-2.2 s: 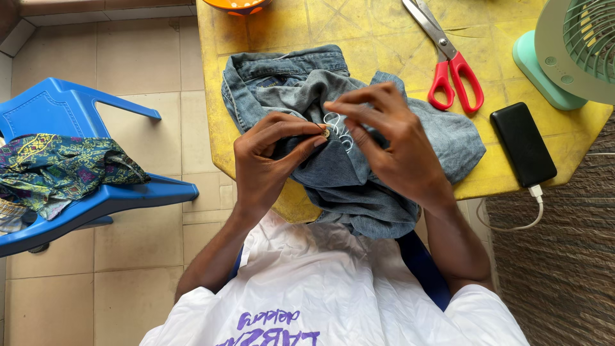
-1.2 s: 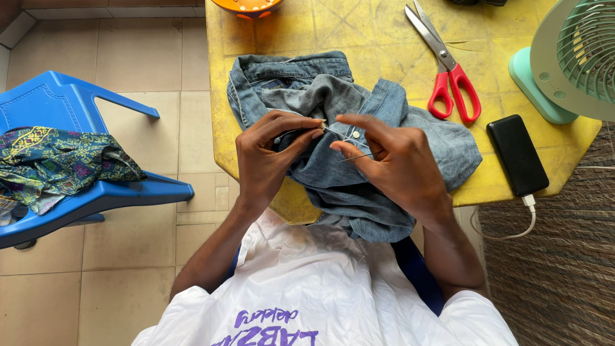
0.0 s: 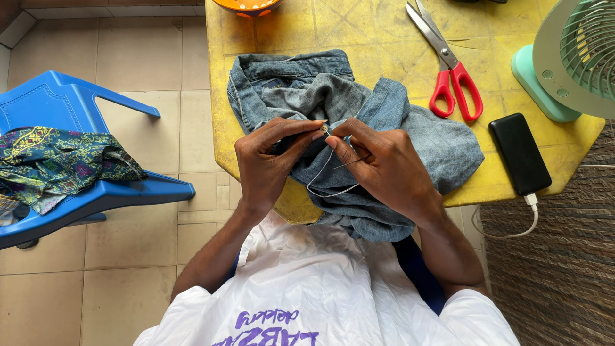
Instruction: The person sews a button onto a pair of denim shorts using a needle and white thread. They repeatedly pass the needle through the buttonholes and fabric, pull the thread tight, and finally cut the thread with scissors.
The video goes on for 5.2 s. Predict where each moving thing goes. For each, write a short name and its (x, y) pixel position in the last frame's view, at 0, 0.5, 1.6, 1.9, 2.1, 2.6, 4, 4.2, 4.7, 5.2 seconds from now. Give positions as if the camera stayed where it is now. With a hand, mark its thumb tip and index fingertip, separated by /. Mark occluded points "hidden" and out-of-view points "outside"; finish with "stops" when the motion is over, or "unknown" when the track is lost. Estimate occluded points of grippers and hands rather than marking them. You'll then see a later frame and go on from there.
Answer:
needle with white thread: (331, 168) (328, 221) (331, 184) (334, 185) (332, 188) (340, 177) (333, 164) (334, 164) (332, 178) (335, 192)
left hand: (317, 137)/(317, 120) (311, 128)/(309, 113) (313, 139)/(315, 122) (316, 144)/(320, 122) (319, 146)/(323, 126) (317, 142)/(326, 125) (316, 140)/(320, 122) (319, 141)/(321, 124) (331, 173)/(338, 153) (327, 189)/(331, 174)
right hand: (331, 145)/(337, 137) (343, 261)/(341, 254) (333, 190)/(340, 185) (338, 186)/(346, 181) (335, 194)/(338, 190) (360, 153)/(346, 140) (355, 165)/(341, 140) (352, 165)/(340, 143) (342, 161)/(337, 155) (336, 172)/(333, 177)

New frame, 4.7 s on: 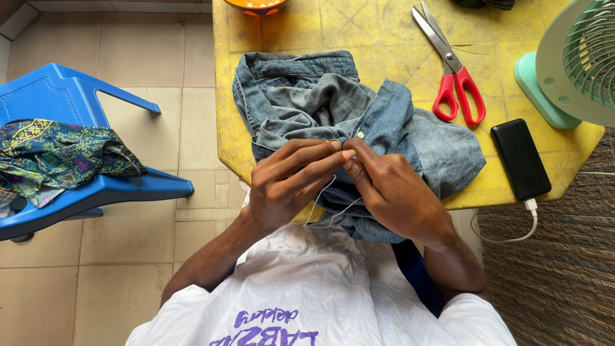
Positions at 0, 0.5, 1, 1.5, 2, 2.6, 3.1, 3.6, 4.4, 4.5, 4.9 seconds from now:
needle with white thread: (335, 178) (338, 192) (341, 196) (363, 172) (360, 163) (362, 162) (338, 157) (369, 123) (362, 136) (347, 146) (353, 131)
left hand: (334, 172)/(343, 152) (331, 189)/(335, 174) (330, 186)/(339, 168) (331, 189)/(326, 181) (330, 187)/(318, 183) (331, 182)/(335, 178) (326, 173)/(312, 174) (322, 179)/(317, 178) (319, 174)/(313, 174) (319, 173)/(313, 174) (313, 169)/(313, 174)
right hand: (346, 161)/(341, 155) (340, 172)/(336, 176) (344, 169)/(337, 173) (377, 152)/(377, 142) (354, 135)/(349, 130) (424, 98)/(422, 93) (357, 172)/(353, 139) (406, 89)/(412, 89) (380, 113)/(383, 106) (362, 146)/(359, 128) (372, 119)/(378, 115)

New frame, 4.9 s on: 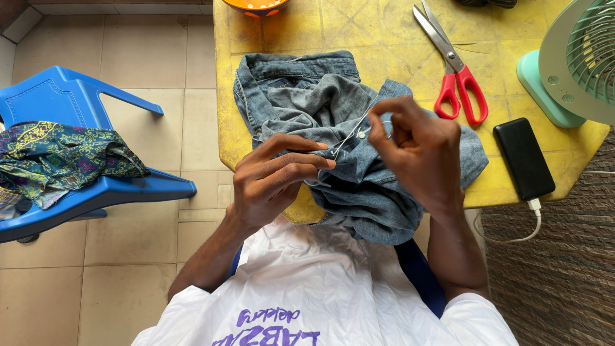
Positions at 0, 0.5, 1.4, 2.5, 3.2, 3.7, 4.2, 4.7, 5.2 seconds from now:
needle with white thread: (354, 132) (340, 138) (341, 138) (336, 136) (339, 130) (337, 127) stops
small cream button: hidden hidden hidden hidden hidden (329, 146) (330, 143) (325, 134) (328, 141)
left hand: (314, 169)/(315, 174) (315, 168)/(313, 173) (315, 168)/(312, 175) (310, 165)/(307, 169) (320, 156)/(323, 136) (317, 146)/(326, 140) (319, 151)/(304, 121) (311, 142)/(307, 113) (315, 142)/(312, 114)
right hand: (373, 120)/(379, 116) (348, 156)/(341, 143) (349, 155)/(348, 145) (351, 147)/(347, 132) (344, 149)/(344, 139) (337, 152)/(336, 140) (339, 147)/(334, 134) (344, 136)/(333, 140) (340, 149)/(337, 147)

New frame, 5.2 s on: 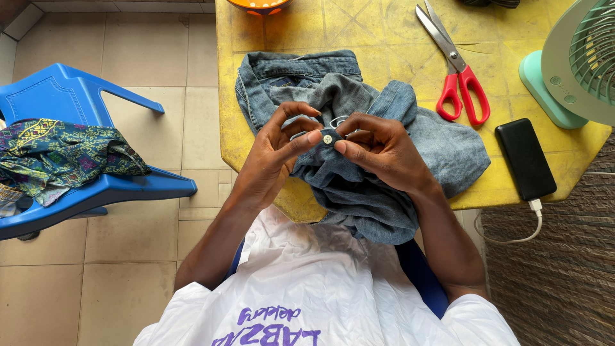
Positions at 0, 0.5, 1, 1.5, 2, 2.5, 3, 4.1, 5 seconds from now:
left hand: (315, 141)/(311, 112) (309, 137)/(309, 127) (306, 131)/(305, 112) (313, 139)/(309, 115) (314, 140)/(310, 115) (317, 145)/(315, 119) (322, 149)/(306, 126) (323, 151)/(323, 140) (326, 157)/(325, 143)
right hand: (339, 148)/(337, 145) (340, 155)/(346, 150) (379, 141)/(363, 101) (353, 147)/(346, 132) (354, 147)/(348, 132) (352, 146)/(342, 130) (345, 147)/(340, 139) (343, 152)/(332, 151) (344, 155)/(332, 150)

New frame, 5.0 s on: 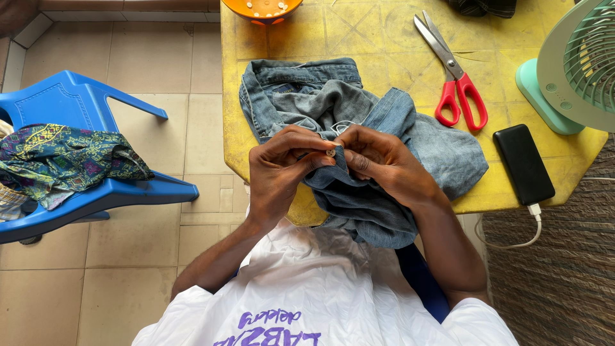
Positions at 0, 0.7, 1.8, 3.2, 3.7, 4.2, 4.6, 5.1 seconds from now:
small cream button: (331, 152) (328, 148) (329, 140) (336, 149) (337, 142) (344, 143) (349, 144) (343, 137)
left hand: (327, 159)/(327, 145) (325, 157)/(325, 142) (321, 148)/(324, 134) (327, 155)/(333, 141) (330, 152)/(330, 134) (336, 155)/(333, 138) (343, 156)/(341, 137) (337, 148)/(337, 129)
right hand: (346, 157)/(334, 153) (351, 158)/(339, 151) (349, 155)/(337, 155) (361, 159)/(347, 165) (357, 155)/(342, 153) (358, 154)/(348, 139) (359, 158)/(346, 147) (352, 155)/(351, 135)

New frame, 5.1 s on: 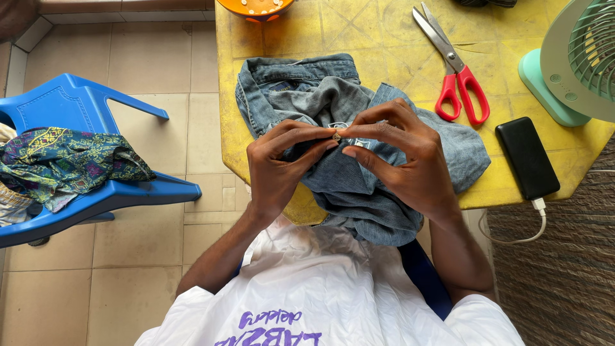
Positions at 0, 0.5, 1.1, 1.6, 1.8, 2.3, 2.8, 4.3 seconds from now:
needle with white thread: (341, 132) (348, 138) (336, 189) (328, 169) (331, 165) (343, 186) (339, 171) (356, 148)
small cream button: (336, 136) (327, 127) (326, 126) (329, 130) (330, 129) (329, 126) (329, 128) (325, 128)
left hand: (331, 147)/(330, 129) (322, 135)/(322, 119) (321, 135)/(320, 120) (324, 140)/(321, 123) (325, 139)/(324, 123) (323, 136)/(324, 119) (324, 137)/(324, 121) (316, 136)/(318, 117)
right hand: (345, 154)/(344, 134) (370, 142)/(373, 133) (357, 204)/(348, 199) (334, 146)/(339, 140) (336, 154)/(339, 154) (347, 151)/(361, 147) (341, 152)/(347, 154) (368, 113)/(379, 115)

